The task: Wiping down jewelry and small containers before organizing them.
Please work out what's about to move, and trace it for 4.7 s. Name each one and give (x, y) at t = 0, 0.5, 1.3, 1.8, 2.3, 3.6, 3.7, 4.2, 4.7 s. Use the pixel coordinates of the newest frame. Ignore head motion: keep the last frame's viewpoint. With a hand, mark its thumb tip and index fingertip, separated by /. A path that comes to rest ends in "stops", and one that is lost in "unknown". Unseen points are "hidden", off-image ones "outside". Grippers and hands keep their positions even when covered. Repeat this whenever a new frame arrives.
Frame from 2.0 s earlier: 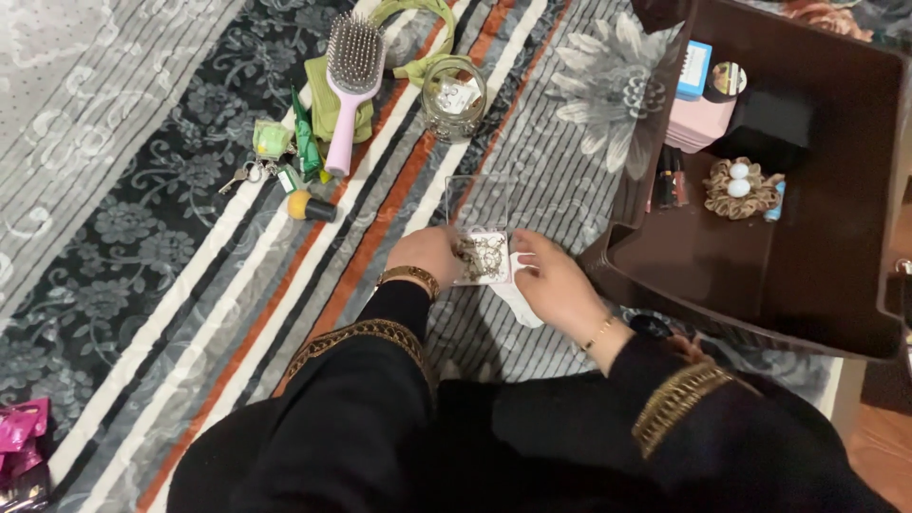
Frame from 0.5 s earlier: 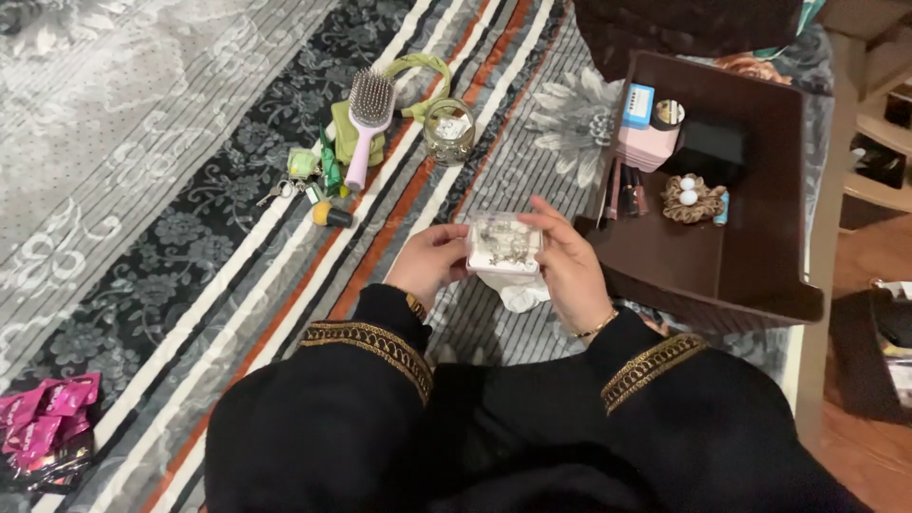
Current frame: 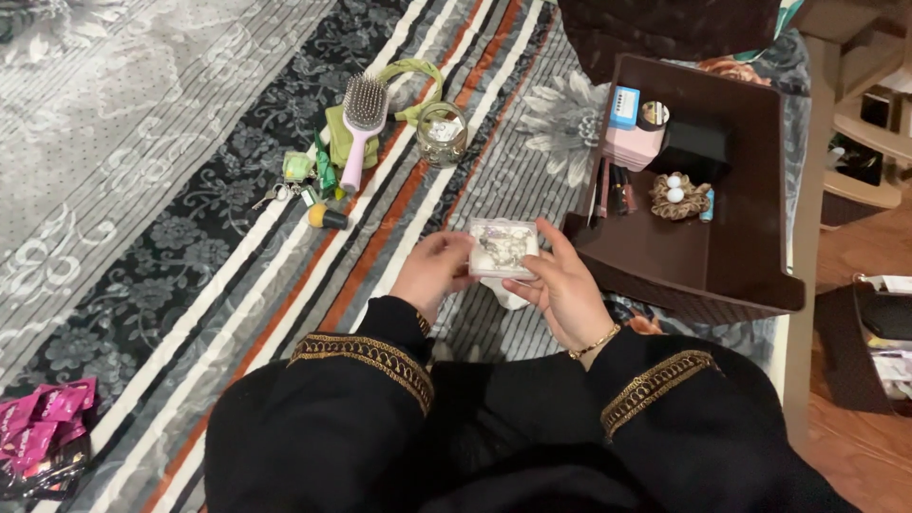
clear square plastic jewelry box: (503, 248) (506, 237) (550, 204) (701, 150) (719, 132) stops
round glass jar: (442, 134) (442, 134) (442, 134) (442, 134) (442, 134) (441, 137) (440, 139) (474, 208) (473, 212)
bunch of mixed jewelry: (443, 135) (443, 135) (443, 135) (443, 135) (443, 135) (444, 144) (442, 146) (475, 217) (471, 218)
left hand: (472, 244)/(470, 237) (489, 253)/(471, 230) (484, 228)/(477, 212) (498, 223)/(497, 201) (486, 229)/(491, 213) (448, 169)/(437, 162) (450, 167)/(437, 164) (462, 200)/(446, 216) (429, 223)/(415, 221)
right hand: (525, 256)/(539, 220) (523, 248)/(541, 214) (577, 214)/(586, 203) (712, 165)/(715, 174) (726, 154)/(728, 163) (478, 240)/(472, 237) (477, 238)/(473, 237) (475, 200)/(509, 184) (456, 229)/(492, 187)

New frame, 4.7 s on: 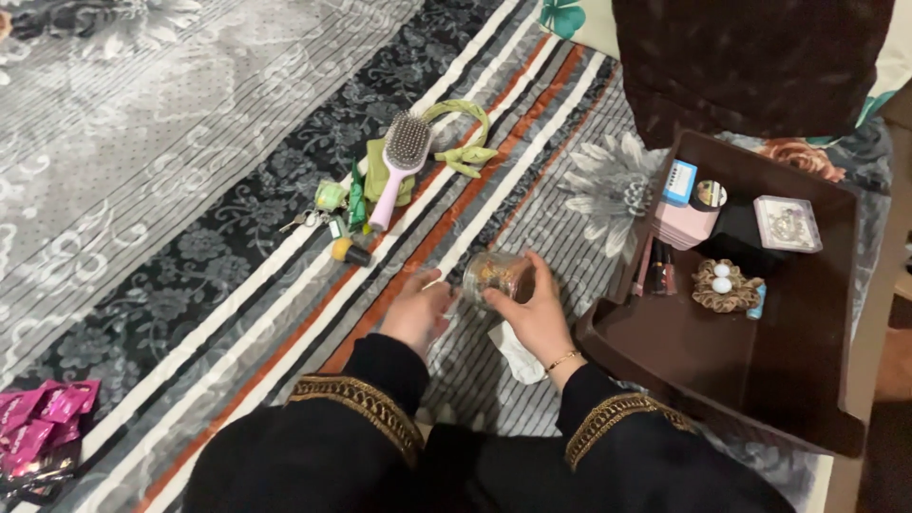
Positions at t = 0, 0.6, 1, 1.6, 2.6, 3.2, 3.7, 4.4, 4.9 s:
round glass jar: (499, 278) (481, 232) (509, 241) (464, 255) (369, 238) (360, 240) stops
bunch of mixed jewelry: (496, 276) (456, 271) (469, 264) stops
gold ring: hidden hidden hidden hidden hidden (482, 323) (482, 310) (512, 284) (508, 310)
left hand: (451, 282)/(437, 274) (410, 245)/(414, 227) (419, 239)/(426, 230) (453, 247)/(436, 236) (369, 242)/(336, 255) (453, 297)/(451, 278) (448, 274)/(457, 265) (487, 339)/(505, 291) (492, 331)/(523, 282)
right hand: (478, 293)/(523, 251) (457, 257)/(493, 195) (539, 209)/(521, 221) (525, 261)/(524, 255) (503, 312)/(503, 304) (508, 312)/(507, 303) (494, 325)/(486, 313) (514, 293)/(503, 278) (506, 315)/(497, 297)

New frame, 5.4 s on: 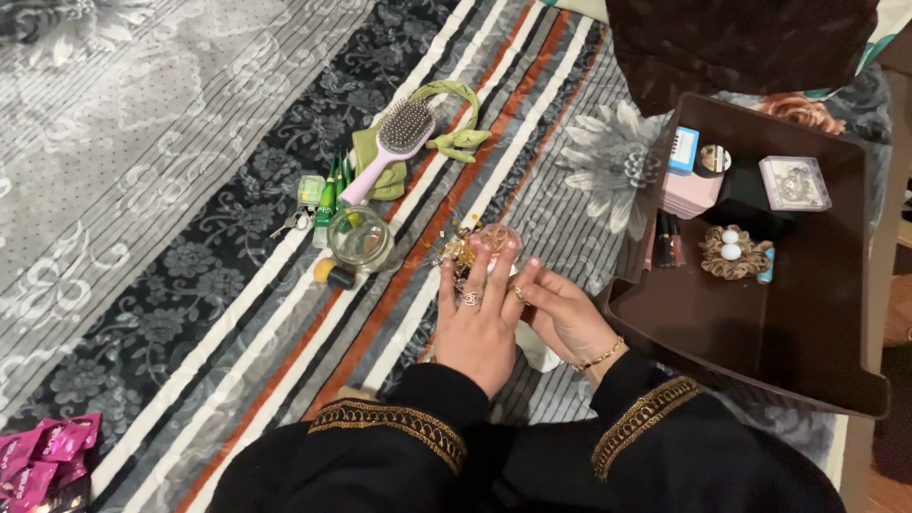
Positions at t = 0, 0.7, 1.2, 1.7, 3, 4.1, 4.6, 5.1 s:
round glass jar: (361, 239) (361, 239) (361, 239) (358, 237) (378, 248) stops
gold ring: (519, 292) (497, 284) (484, 285) hidden hidden hidden hidden hidden
left hand: (504, 317)/(535, 259) (498, 312)/(502, 246) (486, 317)/(480, 300) (406, 274)/(377, 235) (504, 322)/(518, 301) (432, 264)/(431, 246) (471, 257)/(475, 232) (477, 256)/(484, 235)
right hand: (522, 286)/(515, 284) (527, 264)/(506, 267) (508, 292)/(499, 277) (503, 351)/(507, 314) (494, 307)/(486, 280) (506, 304)/(496, 284) (695, 203)/(708, 178) (662, 181)/(678, 134)

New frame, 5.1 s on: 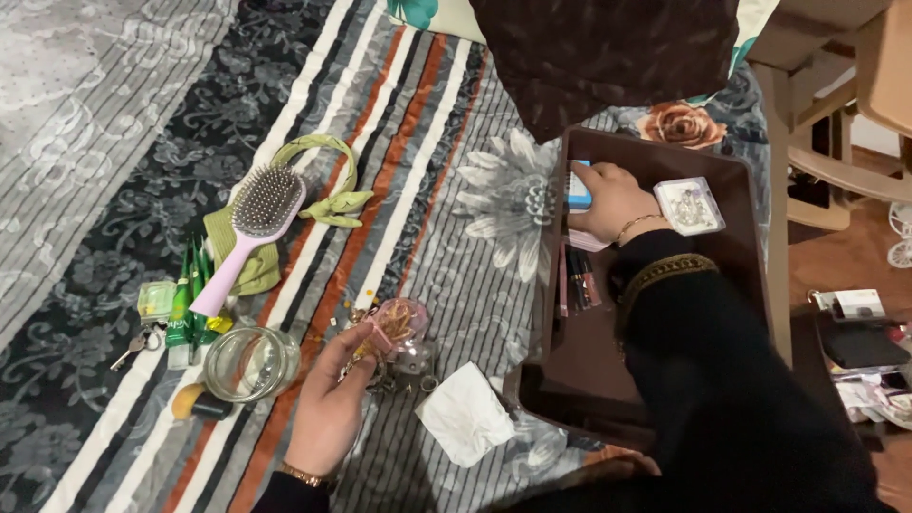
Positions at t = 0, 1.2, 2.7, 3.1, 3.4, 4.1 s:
round glass jar: (251, 365) (251, 365) (251, 365) (251, 365) (251, 365) (215, 333)
pink zippered jewelry case: (586, 237) hidden (581, 205) (577, 209) (577, 207) (556, 213)
small blue box with white label: (579, 185) (549, 177) (413, 253) stops
left hand: (365, 358)/(373, 324) (356, 357)/(365, 327) (318, 351)/(315, 324) (321, 358)/(319, 328) (334, 365)/(333, 336) (207, 353)/(251, 346)
right hand: (563, 218)/(572, 162) (542, 212)/(557, 173) (563, 235)/(577, 175) (562, 241)/(568, 170) (561, 237)/(570, 163) (566, 278)/(589, 129)

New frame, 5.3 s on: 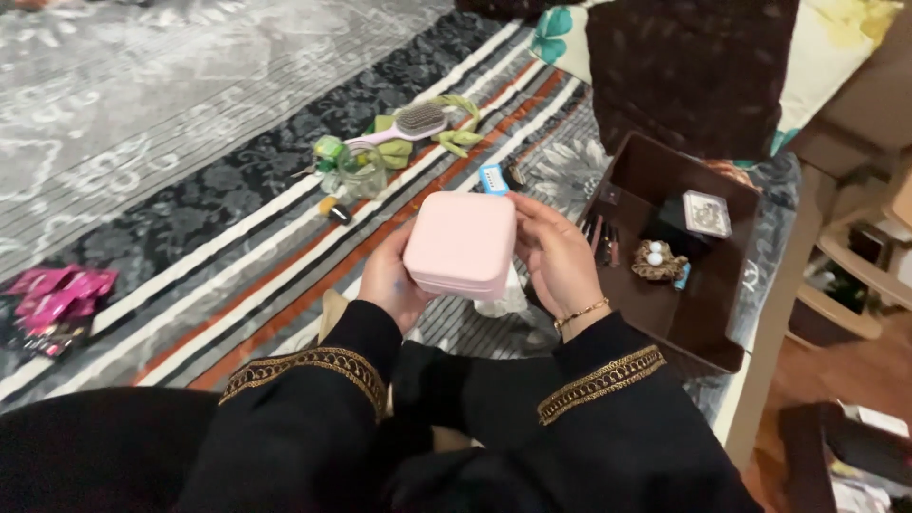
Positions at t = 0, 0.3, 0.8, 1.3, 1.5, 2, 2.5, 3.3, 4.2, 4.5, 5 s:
pink zippered jewelry case: (462, 244) (430, 258) (399, 205) (339, 194) (381, 207) (424, 220) (404, 241) (392, 243) (370, 239) (370, 240) (357, 241)
left hand: (413, 213)/(442, 213) (393, 223)/(411, 229) (350, 173)/(367, 177) (306, 176)/(302, 181) (350, 180)/(345, 183) (400, 255)/(386, 255) (358, 242)/(354, 246) (385, 241)/(368, 214) (339, 185)/(337, 214) (345, 204)/(334, 211) (326, 207)/(328, 215)
right hand: (523, 222)/(510, 196) (486, 233)/(478, 214) (473, 200)/(469, 196) (348, 250)/(347, 238) (410, 201)/(436, 189) (435, 201)/(458, 201) (418, 223)/(437, 213) (403, 249)/(418, 234) (381, 273)/(400, 235) (471, 262)/(471, 255) (474, 258)/(467, 254)

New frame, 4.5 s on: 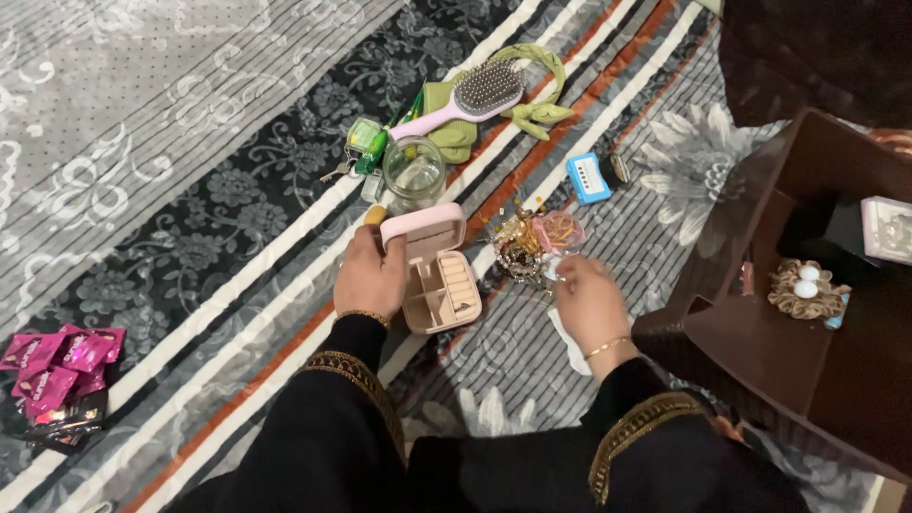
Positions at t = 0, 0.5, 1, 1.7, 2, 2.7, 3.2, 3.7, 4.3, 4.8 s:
pink zippered jewelry case: (432, 274) (415, 276) (411, 270) (402, 266) (398, 265) (401, 273) (452, 271) (462, 274) (432, 269) (410, 268)
left hand: (399, 232)/(381, 231) (375, 237)/(374, 238) (369, 245)/(360, 221) (363, 227)/(354, 229) (343, 215)/(344, 238) (359, 228)/(358, 263) (416, 296)/(413, 263) (417, 278)/(413, 276) (411, 270)/(402, 244) (383, 235)/(368, 252)
right hand: (553, 285)/(551, 273) (561, 287)/(551, 278) (541, 284)/(530, 275) (441, 297)/(458, 319) (443, 297)/(460, 318) (453, 295)/(465, 316) (475, 253)/(464, 267) (489, 267)/(484, 269) (440, 305)/(427, 265) (419, 331)/(426, 323)

